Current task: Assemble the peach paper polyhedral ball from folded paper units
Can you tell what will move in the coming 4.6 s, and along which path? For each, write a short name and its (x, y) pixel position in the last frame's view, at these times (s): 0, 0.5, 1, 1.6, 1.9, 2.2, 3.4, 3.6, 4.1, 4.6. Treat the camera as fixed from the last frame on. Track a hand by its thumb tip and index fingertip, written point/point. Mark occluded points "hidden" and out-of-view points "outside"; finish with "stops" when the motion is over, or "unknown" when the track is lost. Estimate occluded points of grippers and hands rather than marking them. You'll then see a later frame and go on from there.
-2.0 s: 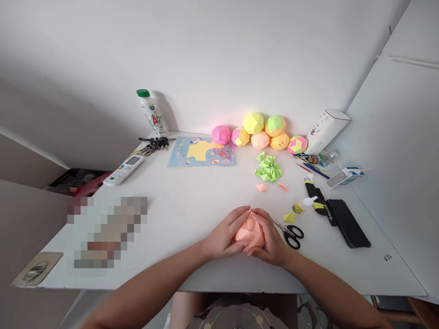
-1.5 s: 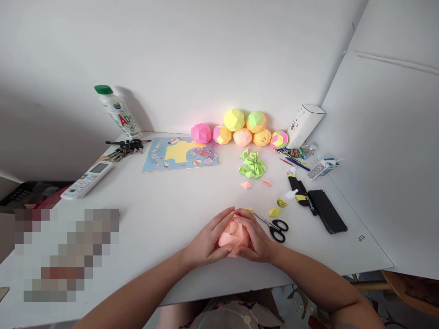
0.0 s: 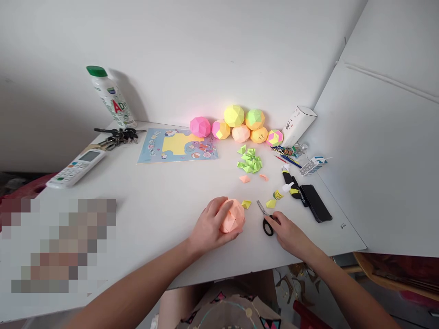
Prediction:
black-handled scissors: (266, 218) (274, 217) (273, 226) (264, 223) (262, 225) (262, 225) (255, 227) (257, 231) (253, 232) (250, 233)
right hand: (282, 230)/(264, 217) (274, 218)/(270, 215) (271, 223)/(276, 231) (263, 218)/(265, 227) (261, 220)/(263, 230) (260, 222)/(261, 231) (253, 230)/(252, 231) (254, 225)/(252, 230) (252, 225)/(248, 230) (253, 226)/(248, 232)

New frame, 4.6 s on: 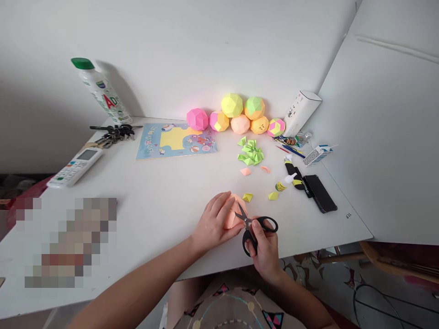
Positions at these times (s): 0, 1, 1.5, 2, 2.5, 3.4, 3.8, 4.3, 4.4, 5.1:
peach paper polyhedral ball: (233, 212) (231, 211) (236, 218) (239, 217) (240, 217) (237, 223) (242, 228) (239, 221) stops
black-handled scissors: (252, 227) (254, 231) (262, 207) (265, 203) (265, 203) (265, 203) (265, 203) (262, 206) (260, 205) (267, 208)
left hand: (242, 223)/(238, 197) (238, 219)/(234, 196) (239, 231)/(244, 202) (235, 227)/(246, 203) (238, 229)/(247, 202) (246, 250)/(244, 207) (246, 246)/(246, 208) (247, 240)/(246, 203) (247, 239)/(246, 204) (242, 233)/(247, 209)
right hand: (255, 219)/(251, 225) (258, 227)/(253, 230) (275, 216)/(267, 204) (241, 237)/(236, 203) (239, 236)/(235, 202) (245, 231)/(244, 201) (241, 235)/(241, 209) (264, 210)/(261, 201) (264, 210)/(262, 203) (289, 213)/(265, 206)

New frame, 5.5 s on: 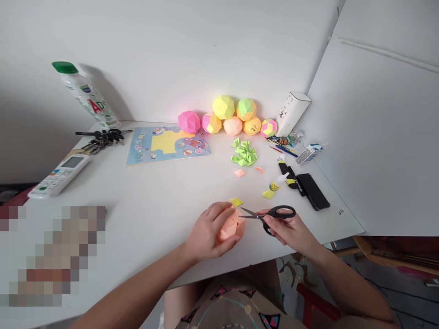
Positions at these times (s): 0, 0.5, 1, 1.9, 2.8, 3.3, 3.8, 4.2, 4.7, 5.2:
peach paper polyhedral ball: (230, 227) (228, 225) (230, 225) (229, 223) (229, 225) (223, 203) (229, 208) stops
black-handled scissors: (267, 216) (260, 225) (255, 226) (260, 201) stops
left hand: (237, 234)/(239, 210) (237, 232)/(237, 208) (234, 231)/(238, 209) (231, 230)/(239, 207) (230, 226)/(240, 203) (232, 221)/(218, 185) (235, 230)/(225, 190) stops
right hand: (265, 215)/(255, 216) (256, 217)/(260, 231) (253, 214)/(253, 232) (248, 216)/(241, 202) (235, 217)/(229, 202) (229, 202)/(224, 183) (229, 216)/(227, 191) (230, 213)/(226, 192) (235, 207)/(229, 190) (235, 206)/(229, 189)

